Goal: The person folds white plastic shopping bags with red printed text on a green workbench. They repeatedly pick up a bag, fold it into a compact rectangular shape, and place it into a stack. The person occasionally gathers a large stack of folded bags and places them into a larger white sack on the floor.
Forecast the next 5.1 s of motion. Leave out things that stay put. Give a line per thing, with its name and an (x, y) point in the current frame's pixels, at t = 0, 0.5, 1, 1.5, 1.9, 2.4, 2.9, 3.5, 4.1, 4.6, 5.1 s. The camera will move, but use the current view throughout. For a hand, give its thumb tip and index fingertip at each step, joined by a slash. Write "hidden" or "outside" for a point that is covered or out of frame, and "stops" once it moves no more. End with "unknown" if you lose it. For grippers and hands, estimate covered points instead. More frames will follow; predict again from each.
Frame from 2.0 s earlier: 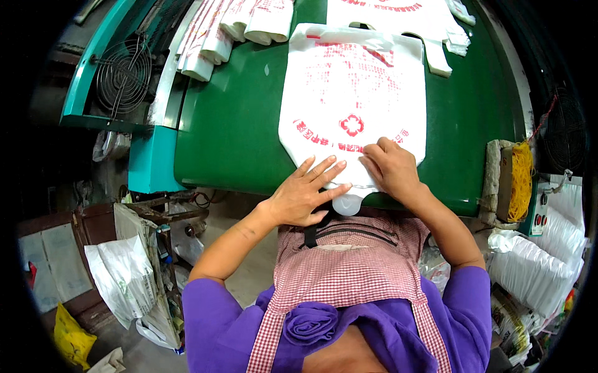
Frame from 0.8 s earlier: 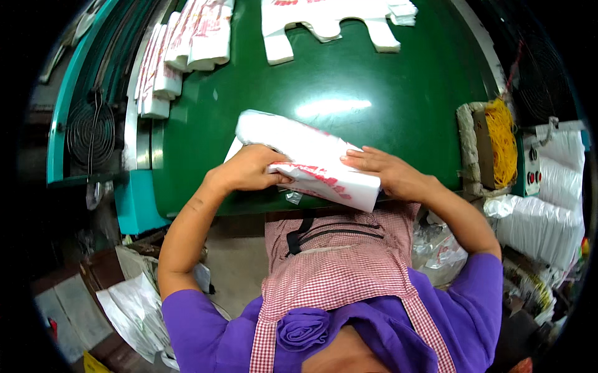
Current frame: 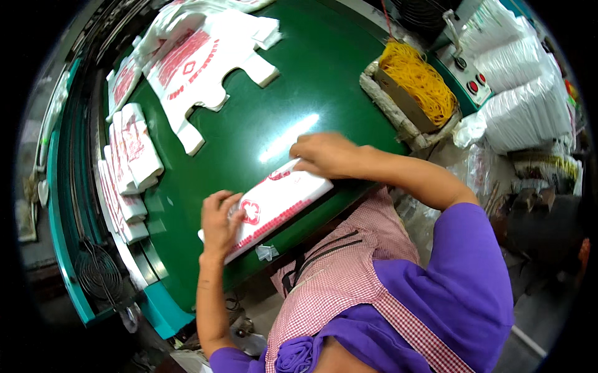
stack of white bags with red print: (269, 205) (265, 237) (233, 148) (249, 201) (161, 141) (147, 133) stops
stack of white bags with red print: (198, 70) (198, 70) (198, 70) (198, 70) (198, 70) (207, 80) (251, 166) (248, 164) (240, 158) (265, 183) (267, 177)
yellow rubber band: hidden (337, 70) (313, 124) (275, 220) hidden hidden hidden hidden hidden hidden hidden
left hand: (244, 212)/(236, 194) (265, 251)/(253, 232) (225, 178)/(226, 154) (243, 200)/(225, 180) (169, 182)/(154, 175) (180, 186)/(170, 179) (251, 271)/(252, 255) (264, 226)/(260, 204) (255, 196)/(246, 177) (261, 232)/(267, 220) (252, 197)/(250, 188)
right hand: (301, 159)/(306, 150) (337, 64)/(353, 58) (252, 151)/(253, 145) (310, 247)/(304, 243) (159, 150)/(162, 124) (226, 115)/(233, 106) (361, 208)/(326, 192) (278, 196)/(275, 183) (291, 192)/(270, 168) (308, 153)/(297, 139) (328, 159)/(301, 173)

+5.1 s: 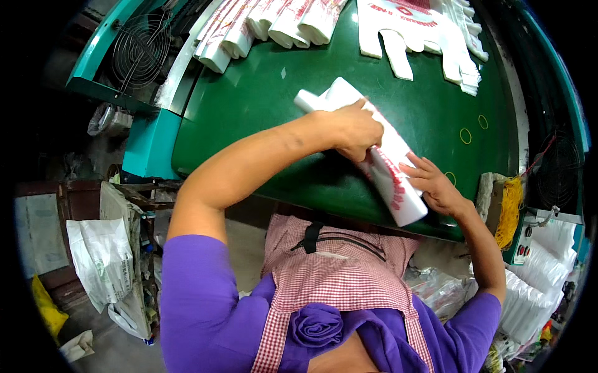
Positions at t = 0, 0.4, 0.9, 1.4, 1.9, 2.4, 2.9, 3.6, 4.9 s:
stack of white bags with red print: (376, 151) (354, 179) (360, 189) (372, 163) (353, 96) (336, 31) stops
stack of white bags with red print: (406, 19) (406, 19) (406, 19) (406, 19) (406, 19) (403, 17) (408, 111) (411, 138) (411, 134)
yellow rubber band: (450, 179) (450, 179) (441, 178) (426, 176) hidden hidden hidden hidden hidden
left hand: (358, 152)/(364, 145) (331, 167)/(327, 155) (348, 201)/(353, 181) (352, 168)/(366, 144) (340, 94)/(341, 78) (319, 94)/(320, 75) (319, 206)/(342, 179) (368, 160)/(366, 153) (348, 162)/(367, 157)
right hand: (423, 189)/(401, 178) (407, 198)/(411, 186) (443, 176)/(448, 173) (446, 155)/(441, 126) (348, 117)/(368, 86) (419, 59)/(416, 48) (391, 194)/(390, 187) (427, 204)/(424, 188) (440, 184)/(427, 168)

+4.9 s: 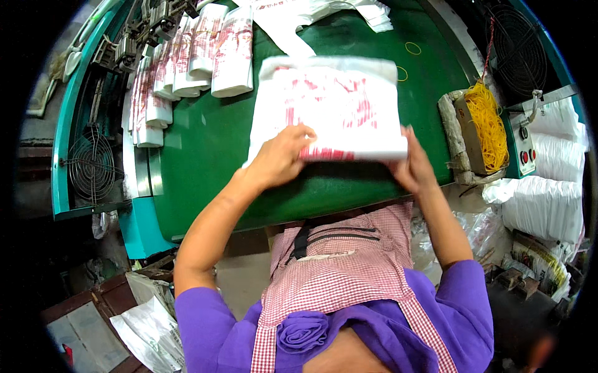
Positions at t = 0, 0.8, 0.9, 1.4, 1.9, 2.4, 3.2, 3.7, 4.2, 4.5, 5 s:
stack of white bags with red print: (327, 110) (324, 158) (326, 163) (331, 171) (336, 135) (320, 105) (238, 50) (247, 62) stops
stack of white bags with red print: (299, 11) (299, 11) (299, 11) (299, 11) (299, 11) (299, 11) (316, 2) (335, 92) (347, 103) (348, 108) (350, 109)
yellow rubber band: (402, 74) (402, 74) (402, 74) (398, 82) (364, 93) (311, 113) hidden hidden hidden hidden hidden
left hand: (296, 163)/(311, 150) (307, 184)/(318, 168) (301, 187)/(311, 171) (327, 182)/(324, 158) (305, 151)/(321, 128) (290, 103)/(282, 75) (246, 69)/(243, 52) (288, 224)/(301, 192) (301, 125)/(290, 110) (290, 148)/(279, 120) (285, 168)/(297, 156)
right hand: (396, 139)/(379, 128) (376, 189)/(373, 160) (372, 194)/(371, 165) (398, 82)/(403, 82) (381, 112)/(376, 88) (332, 116)/(331, 87) (351, 35)/(342, 26) (375, 185)/(368, 152) (402, 126)/(412, 93) (418, 190)/(410, 170) (416, 195)/(408, 185)

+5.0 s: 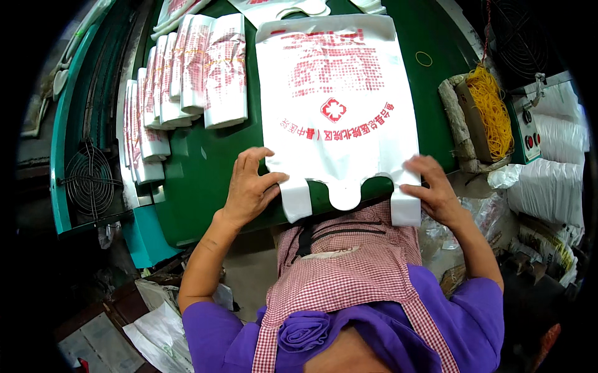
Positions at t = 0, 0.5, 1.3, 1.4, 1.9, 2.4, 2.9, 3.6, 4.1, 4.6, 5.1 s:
stack of white bags with red print: (335, 110) (338, 102) (335, 84) (335, 81) (327, 156) (339, 157) (348, 167) (284, 144) (300, 106) (226, 49) (231, 56)
stack of white bags with red print: (280, 7) (280, 7) (280, 7) (280, 7) (280, 7) (280, 7) (280, 7) (280, 7) (280, 7) outside (316, 27)
yellow rubber band: (423, 59) (423, 59) (423, 59) (423, 59) (423, 59) (423, 59) (421, 74) (401, 149) (307, 111) hidden hidden
left hand: (277, 178)/(287, 164) (317, 177)/(333, 155) (317, 136)/(327, 116) (312, 129)/(321, 115) (292, 168)/(303, 155) (311, 187)/(329, 167) (337, 174)/(330, 146) (273, 159)/(287, 129) (268, 116)/(265, 107) (249, 91)/(248, 79) (245, 90)/(240, 72)
right hand: (415, 190)/(406, 182) (348, 159)/(353, 144) (368, 170)/(365, 143) (387, 161)/(376, 145) (388, 167)/(366, 159) (378, 196)/(378, 160) (409, 69)/(409, 67) (380, 105)/(369, 115) (308, 120)/(307, 90) (311, 17)/(303, 6) (317, 79)/(325, 75)

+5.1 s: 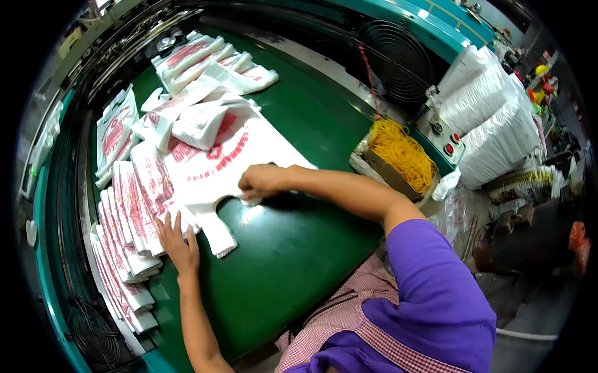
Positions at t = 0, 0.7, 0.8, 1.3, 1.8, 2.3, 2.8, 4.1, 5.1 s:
stack of white bags with red print: (224, 154) (258, 208) (258, 213) (266, 232) (262, 214) (259, 209) (248, 208) (272, 277) (283, 273)
left hand: (189, 232)/(179, 217) (260, 311)/(257, 287) (253, 310)/(254, 292) (270, 340)/(272, 317) (254, 250)/(250, 246) (285, 277)/(290, 259) (252, 230)/(248, 219) (254, 300)/(261, 286) (274, 281)/(259, 254)
right hand: (244, 203)/(249, 196) (275, 176)/(269, 147) (320, 230)/(304, 198) (367, 259)/(347, 257) (322, 242)/(311, 239) (287, 237)/(277, 219) (280, 234)/(265, 201) (329, 247)/(309, 256) (377, 174)/(381, 163)

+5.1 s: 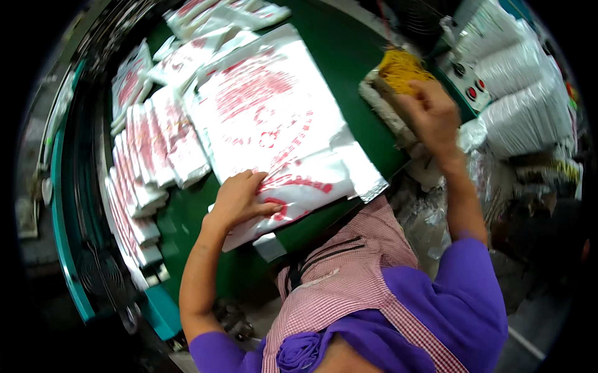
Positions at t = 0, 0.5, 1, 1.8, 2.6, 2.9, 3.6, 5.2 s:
stack of white bags with red print: (285, 198) (248, 187) (238, 225) (140, 204) stops
stack of white bags with red print: (266, 112) (266, 112) (266, 112) (276, 146) (283, 153) (281, 154) (272, 138) (286, 189)
left hand: (277, 207)/(265, 177) (245, 217)/(231, 184) (236, 215)/(227, 183) (271, 258)/(265, 227) (254, 242)/(267, 229) (246, 231)/(254, 214) (283, 166)/(279, 161) (270, 220)/(275, 203)
right hand: (395, 102)/(400, 93) (278, 150)/(267, 143) (274, 207)/(278, 208) (309, 183)/(294, 174) (274, 68)/(268, 58) (308, 108)/(290, 90) (323, 160)/(316, 152) (344, 190)/(317, 189)

